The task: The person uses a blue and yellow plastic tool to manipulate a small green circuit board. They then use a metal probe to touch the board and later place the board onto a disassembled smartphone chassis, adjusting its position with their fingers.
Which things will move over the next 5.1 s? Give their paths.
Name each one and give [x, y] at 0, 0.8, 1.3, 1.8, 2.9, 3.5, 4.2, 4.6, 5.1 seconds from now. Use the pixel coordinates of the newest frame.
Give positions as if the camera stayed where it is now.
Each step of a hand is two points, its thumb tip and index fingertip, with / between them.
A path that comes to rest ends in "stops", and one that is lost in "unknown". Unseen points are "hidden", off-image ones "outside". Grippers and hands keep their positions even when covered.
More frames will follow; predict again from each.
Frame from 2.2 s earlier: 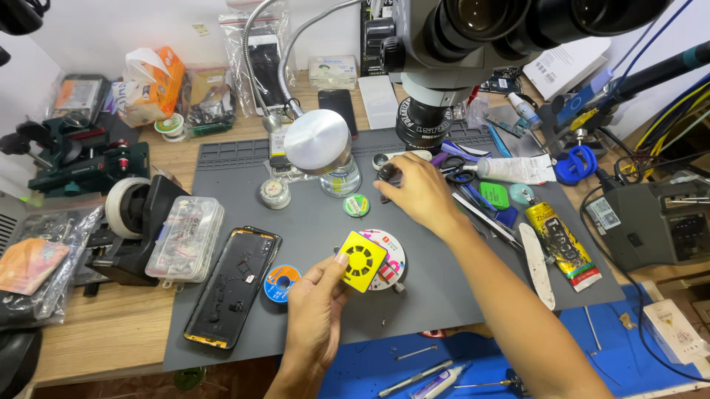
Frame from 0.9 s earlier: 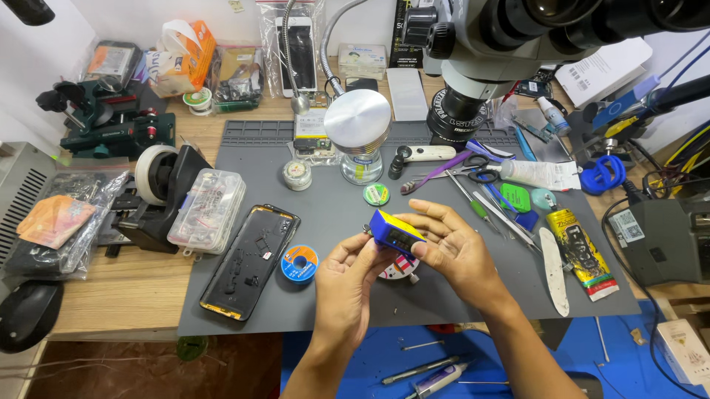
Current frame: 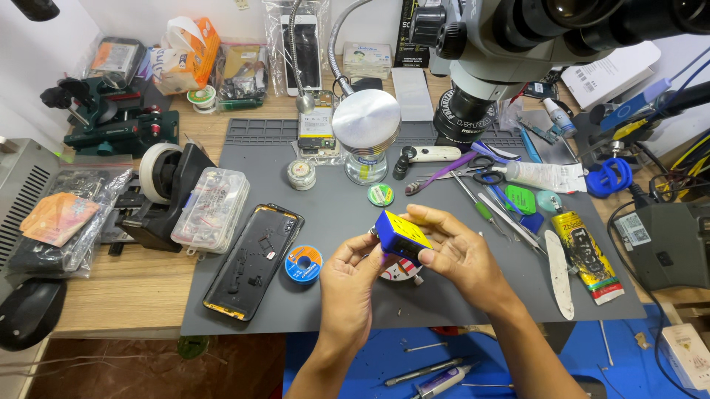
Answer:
blue and yellow plastic fan tool: [403, 236] [414, 243] [475, 221] stops
small green circuit board: hidden hidden [377, 256] [348, 287] [330, 277] stops
round colorful board holder: [399, 264] [399, 264] [399, 264] [395, 250] [316, 197] stops
black phone back cover: [254, 263] [254, 263] [254, 263] [254, 263] [251, 259] [333, 266] [467, 288] [447, 277] [477, 254]
blue and orange solder spool: [303, 264] [303, 264] [303, 264] [303, 264] [303, 264] [303, 264] [303, 264] [306, 265] [401, 265]
left hand: [384, 245]/[383, 235] [401, 259]/[392, 249] [377, 261]/[370, 245] [345, 298]/[339, 289] [261, 300]/[217, 256] [344, 313]/[293, 266] [290, 281]/[262, 252] [321, 277]/[303, 240] [413, 280]/[399, 245]
right hand: [420, 254]/[410, 211] [419, 257]/[421, 227] [462, 240]/[481, 202] [367, 289]/[406, 226] [297, 235]/[312, 202] [362, 302]/[357, 279] [499, 287]/[483, 280] [480, 272]/[464, 269] [515, 253]/[504, 247]

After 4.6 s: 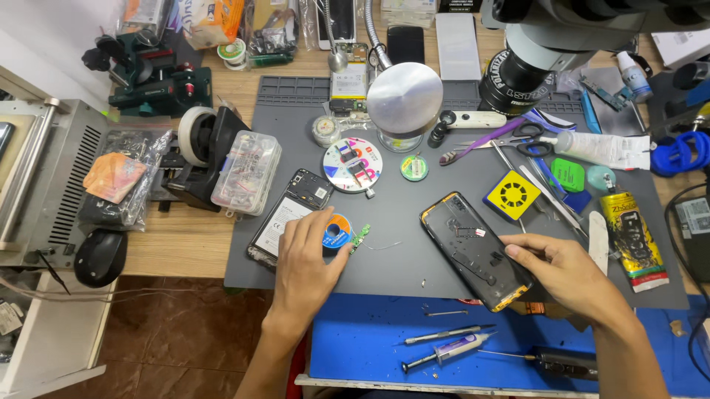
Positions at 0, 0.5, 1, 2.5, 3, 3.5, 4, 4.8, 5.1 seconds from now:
small green circuit board: [359, 238] [359, 238] [359, 238] hidden [362, 247] [466, 209] [537, 219] [444, 218] [442, 216]
black phone back cover: [475, 252] [509, 231] [517, 226] [288, 222] stops
smartphone chassis with battery: [288, 218] [288, 218] [288, 218] [227, 232] [248, 230] [341, 240] [383, 242] stops
blue and orange solder spool: [335, 232] [428, 240] [445, 237] [445, 237] [445, 237] [449, 234] [519, 239] stops
left hand: [349, 245]/[332, 209] [440, 256]/[428, 221] [365, 227]/[342, 199] [220, 250]/[220, 232] [241, 252]/[235, 233] [348, 262]/[339, 237] [393, 257]/[376, 243] [385, 278]/[372, 261] [371, 284]/[381, 265]
right hand: [510, 250]/[494, 245] [552, 234]/[540, 227] [559, 226]/[546, 214] [304, 231]/[304, 227] [365, 255]/[368, 242] [459, 230]/[460, 208] [495, 254]/[530, 218] [422, 272]/[441, 209] [419, 272]/[440, 207]

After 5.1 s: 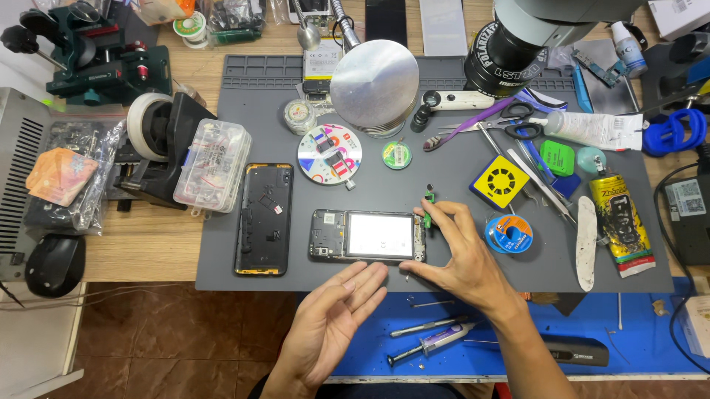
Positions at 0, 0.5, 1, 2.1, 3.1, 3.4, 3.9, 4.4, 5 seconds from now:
small green circuit board: [428, 207] [437, 223] [427, 235] [440, 230] [422, 233] stops
left hand: [352, 286]/[364, 263] [372, 256]/[385, 251] [411, 227]/[418, 216] [423, 244]/[419, 236] [389, 224]/[398, 215] [389, 225]/[400, 215] [390, 225]/[401, 216] stops
right hand: [404, 268]/[425, 199] [446, 241]/[439, 225] [438, 245]/[438, 228] [443, 238]/[442, 234] [431, 237]/[430, 228] [433, 236]/[430, 229] [435, 238]/[431, 230] [432, 240]/[431, 232] [443, 236]/[435, 227]

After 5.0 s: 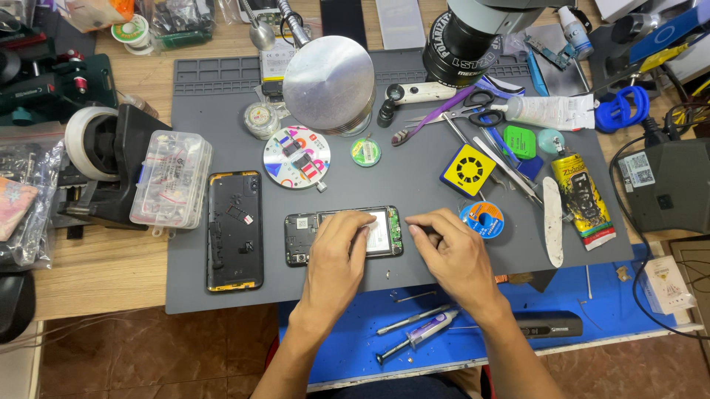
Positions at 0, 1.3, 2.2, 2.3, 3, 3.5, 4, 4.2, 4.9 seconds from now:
small green circuit board: [394, 229] [396, 229] [395, 229] [395, 229] [393, 228] [393, 227] [421, 223] [399, 226] [368, 218]
left hand: [363, 228]/[376, 217] [369, 225]/[386, 217] [374, 230]/[384, 222] [374, 232]/[384, 225] [366, 238]/[369, 223] [246, 244]/[240, 241] [259, 232]/[264, 229] [300, 231]/[300, 221] [374, 230]/[383, 220]
right hand: [416, 230]/[407, 221] [414, 246]/[400, 243] [416, 239]/[407, 229] [417, 239]/[407, 229] [397, 230]/[399, 230] [395, 230]/[405, 233] [427, 218]/[427, 222] [409, 221]/[405, 222] [384, 237]/[378, 223]

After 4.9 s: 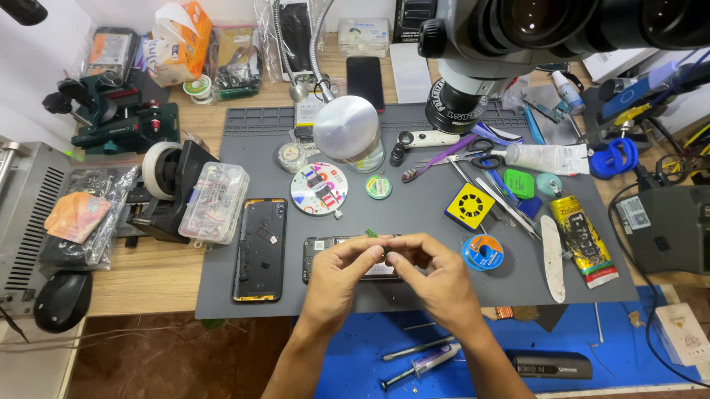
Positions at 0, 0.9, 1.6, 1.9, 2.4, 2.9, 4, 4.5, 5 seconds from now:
left hand: [380, 251]/[389, 242] [373, 244]/[362, 221] [371, 241]/[365, 230] [365, 239]/[355, 227] [373, 246]/[363, 237] [370, 244]/[359, 236] [380, 251]/[389, 246] [374, 245]/[388, 238] [372, 243]/[386, 235]
right hand: [390, 258]/[385, 245] [389, 238]/[390, 234] [387, 247]/[387, 243] [385, 249]/[386, 249] [395, 239]/[397, 241] [390, 248]/[391, 248] [392, 251]/[387, 243] [392, 254]/[383, 249] [402, 251]/[385, 246]

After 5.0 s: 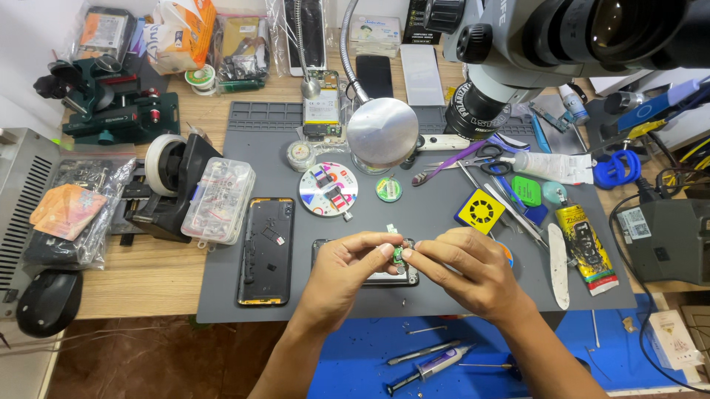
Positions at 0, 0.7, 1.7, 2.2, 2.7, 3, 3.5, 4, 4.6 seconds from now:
small green circuit board: [396, 248] [398, 240] [396, 241] [388, 243] [361, 253] [331, 254] [264, 244] [231, 246] [342, 252]
left hand: [391, 249]/[404, 240] [400, 251]/[406, 240] [400, 254]/[393, 234] [387, 251]/[384, 246] [356, 255]/[361, 251] [329, 258]/[332, 254] [258, 244]/[266, 237] [226, 246]/[230, 240] [339, 258]/[343, 247]
right hand: [424, 258]/[407, 253] [421, 255]/[407, 250] [410, 257]/[411, 244] [398, 258]/[395, 233] [363, 266]/[364, 246] [340, 266]/[348, 261] [334, 260]/[332, 243] [272, 269]/[279, 265] [359, 259]/[357, 252]

